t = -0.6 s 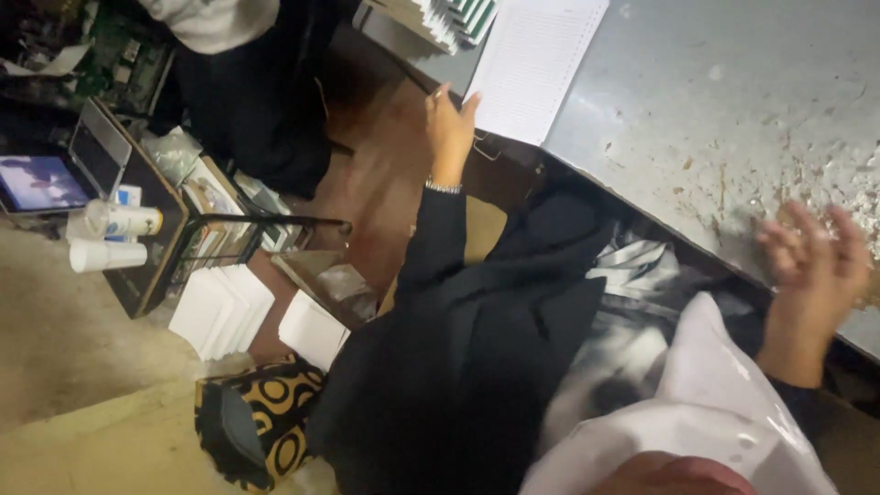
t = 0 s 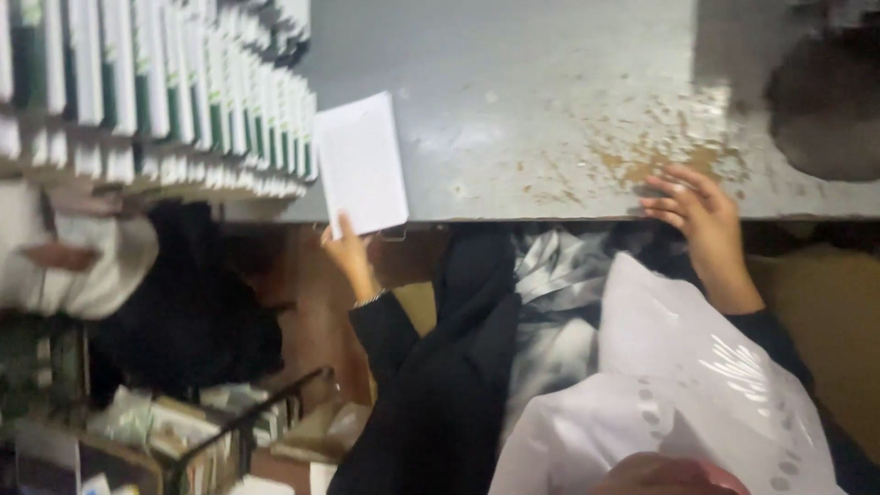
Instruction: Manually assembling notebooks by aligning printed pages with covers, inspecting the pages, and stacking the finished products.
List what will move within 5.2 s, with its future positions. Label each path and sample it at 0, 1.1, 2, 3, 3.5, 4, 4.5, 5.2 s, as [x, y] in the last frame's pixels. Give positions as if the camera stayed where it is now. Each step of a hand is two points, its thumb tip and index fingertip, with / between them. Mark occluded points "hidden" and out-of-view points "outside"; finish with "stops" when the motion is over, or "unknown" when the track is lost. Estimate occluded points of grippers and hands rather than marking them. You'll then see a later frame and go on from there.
stack of white lined pages: [362, 164] [361, 161] [361, 161] [367, 157] [445, 204] [492, 229] [568, 180] [597, 177]
left hand: [342, 211]/[336, 221] [451, 176]/[438, 156] [321, 215]/[299, 216] [352, 208]/[341, 209] [443, 263]/[427, 245] [464, 240]/[453, 226] [526, 200]/[520, 182] [530, 204]/[531, 188]
right hand: [674, 185]/[667, 171] [703, 162]/[700, 142] [638, 180]/[633, 170] [645, 180]/[637, 170] [605, 198]/[589, 208] [528, 252]/[525, 225] [596, 184]/[602, 165] [604, 183]/[603, 172]

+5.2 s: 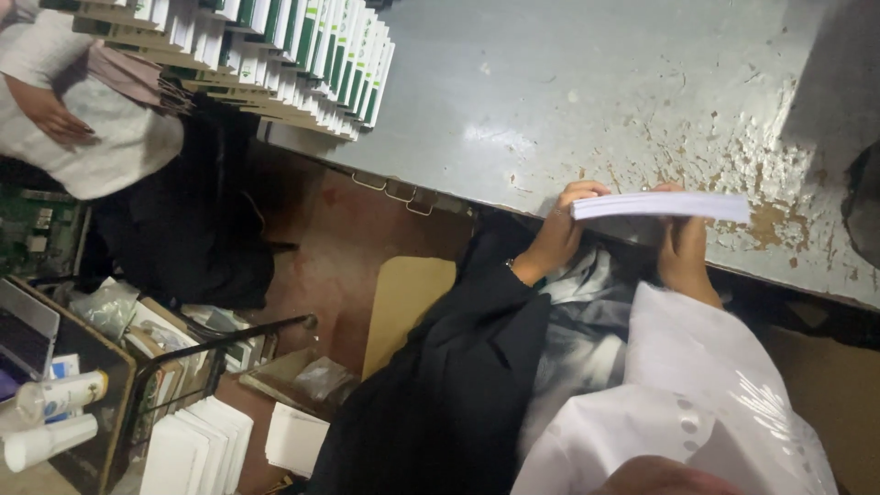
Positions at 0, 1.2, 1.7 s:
stack of white lined pages: [660, 208] [714, 24] [689, 11]
left hand: [591, 214]/[596, 199] [677, 60]/[681, 48] [655, 37]/[628, 32]
right hand: [665, 215]/[667, 204] [804, 222]/[810, 200] [785, 228]/[799, 202]

